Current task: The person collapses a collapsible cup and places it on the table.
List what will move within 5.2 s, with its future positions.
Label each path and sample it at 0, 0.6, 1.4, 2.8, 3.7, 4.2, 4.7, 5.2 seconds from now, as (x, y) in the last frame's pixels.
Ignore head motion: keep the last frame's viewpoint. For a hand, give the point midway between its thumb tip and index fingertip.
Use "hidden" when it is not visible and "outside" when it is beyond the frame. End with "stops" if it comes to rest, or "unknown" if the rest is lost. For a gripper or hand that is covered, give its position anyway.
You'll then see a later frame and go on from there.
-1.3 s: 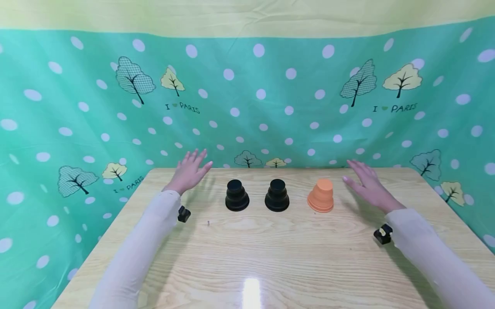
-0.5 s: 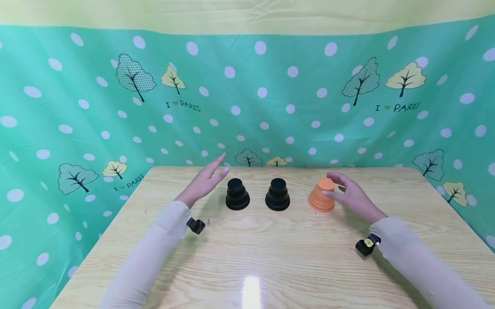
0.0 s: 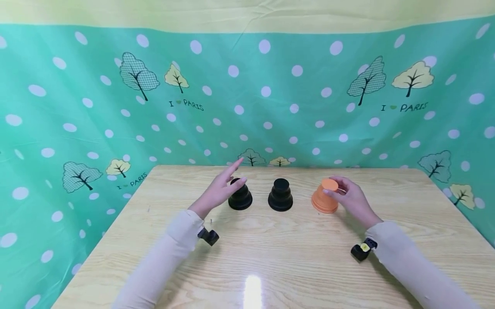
orange collapsible cup: (326, 196) (319, 199) (299, 205) (286, 208) (287, 209) (287, 210) stops
left hand: (242, 168) (262, 183) (279, 193) (276, 197) (277, 197) (278, 197) stops
right hand: (326, 184) (322, 188) (305, 201) (288, 211) (292, 195) (289, 196) (285, 199) (285, 199)

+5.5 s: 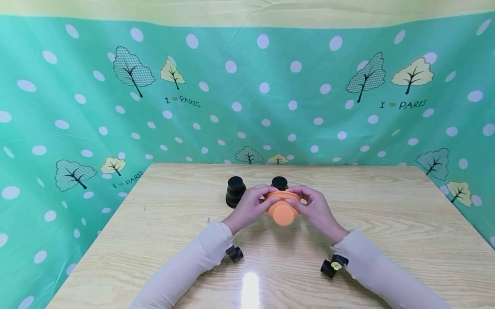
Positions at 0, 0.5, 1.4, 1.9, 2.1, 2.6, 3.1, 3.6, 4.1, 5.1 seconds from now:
orange collapsible cup: (282, 208) (284, 204) (289, 190) (281, 196) (280, 197) (281, 208) (281, 211) (284, 202) (285, 198) (281, 208)
left hand: (278, 198) (279, 191) (276, 184) (271, 184) (271, 185) (278, 193) (279, 195) (274, 187) (276, 186) (278, 194)
right hand: (284, 197) (288, 193) (297, 183) (289, 192) (290, 195) (284, 196) (281, 200) (289, 194) (292, 190) (285, 196)

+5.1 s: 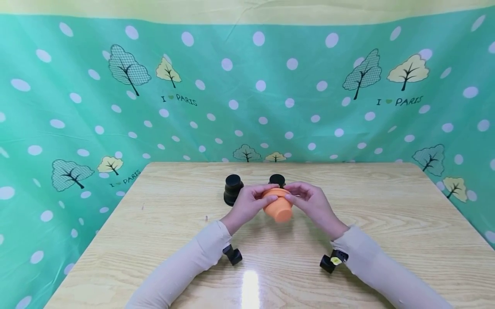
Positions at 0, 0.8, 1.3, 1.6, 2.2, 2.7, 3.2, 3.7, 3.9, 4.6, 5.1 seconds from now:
orange collapsible cup: (278, 205) (277, 208) (283, 196) (283, 194) (281, 194) (281, 206) (278, 205) (281, 196) stops
right hand: (282, 193) (281, 198) (292, 188) (291, 186) (289, 186) (282, 194) (280, 194) (287, 187) stops

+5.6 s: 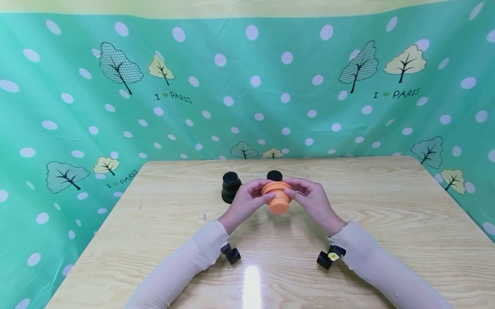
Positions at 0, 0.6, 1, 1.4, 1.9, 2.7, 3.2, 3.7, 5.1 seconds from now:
left hand: (273, 190) (271, 191) (273, 194) (274, 195) (273, 192) (271, 181) (270, 182) (270, 185) (270, 180)
right hand: (282, 187) (278, 190) (277, 194) (277, 195) (276, 193) (285, 183) (283, 184) (277, 191) (279, 186)

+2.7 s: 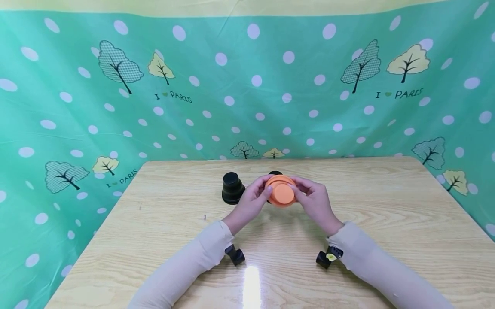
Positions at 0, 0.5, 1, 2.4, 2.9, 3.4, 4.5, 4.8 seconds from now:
orange collapsible cup: (282, 191) (279, 192) (277, 196) (278, 188) (276, 189) (275, 200) (279, 186) (278, 188)
right hand: (286, 183) (284, 184) (278, 192) (280, 187) (279, 188) (273, 194) (284, 181) (283, 182)

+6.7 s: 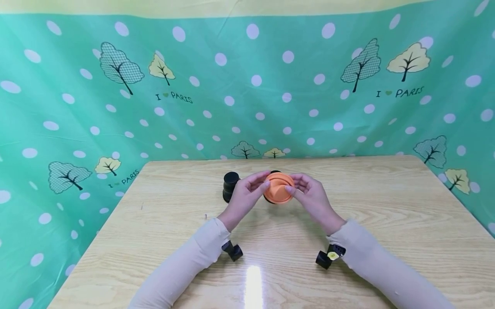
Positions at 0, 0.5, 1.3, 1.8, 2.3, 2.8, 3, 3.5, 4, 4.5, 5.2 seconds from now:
orange collapsible cup: (278, 188) (278, 186) (277, 187) (278, 189) (279, 192) (278, 193) (279, 193) (278, 191) (282, 188) (285, 186) (308, 185)
left hand: (267, 177) (270, 178) (269, 180) (269, 183) (269, 187) (270, 190) (270, 190) (270, 191) (271, 185) (276, 188) (277, 182)
right hand: (283, 184) (284, 182) (281, 184) (283, 185) (282, 189) (284, 188) (286, 182) (283, 185) (285, 183) (288, 185) (309, 183)

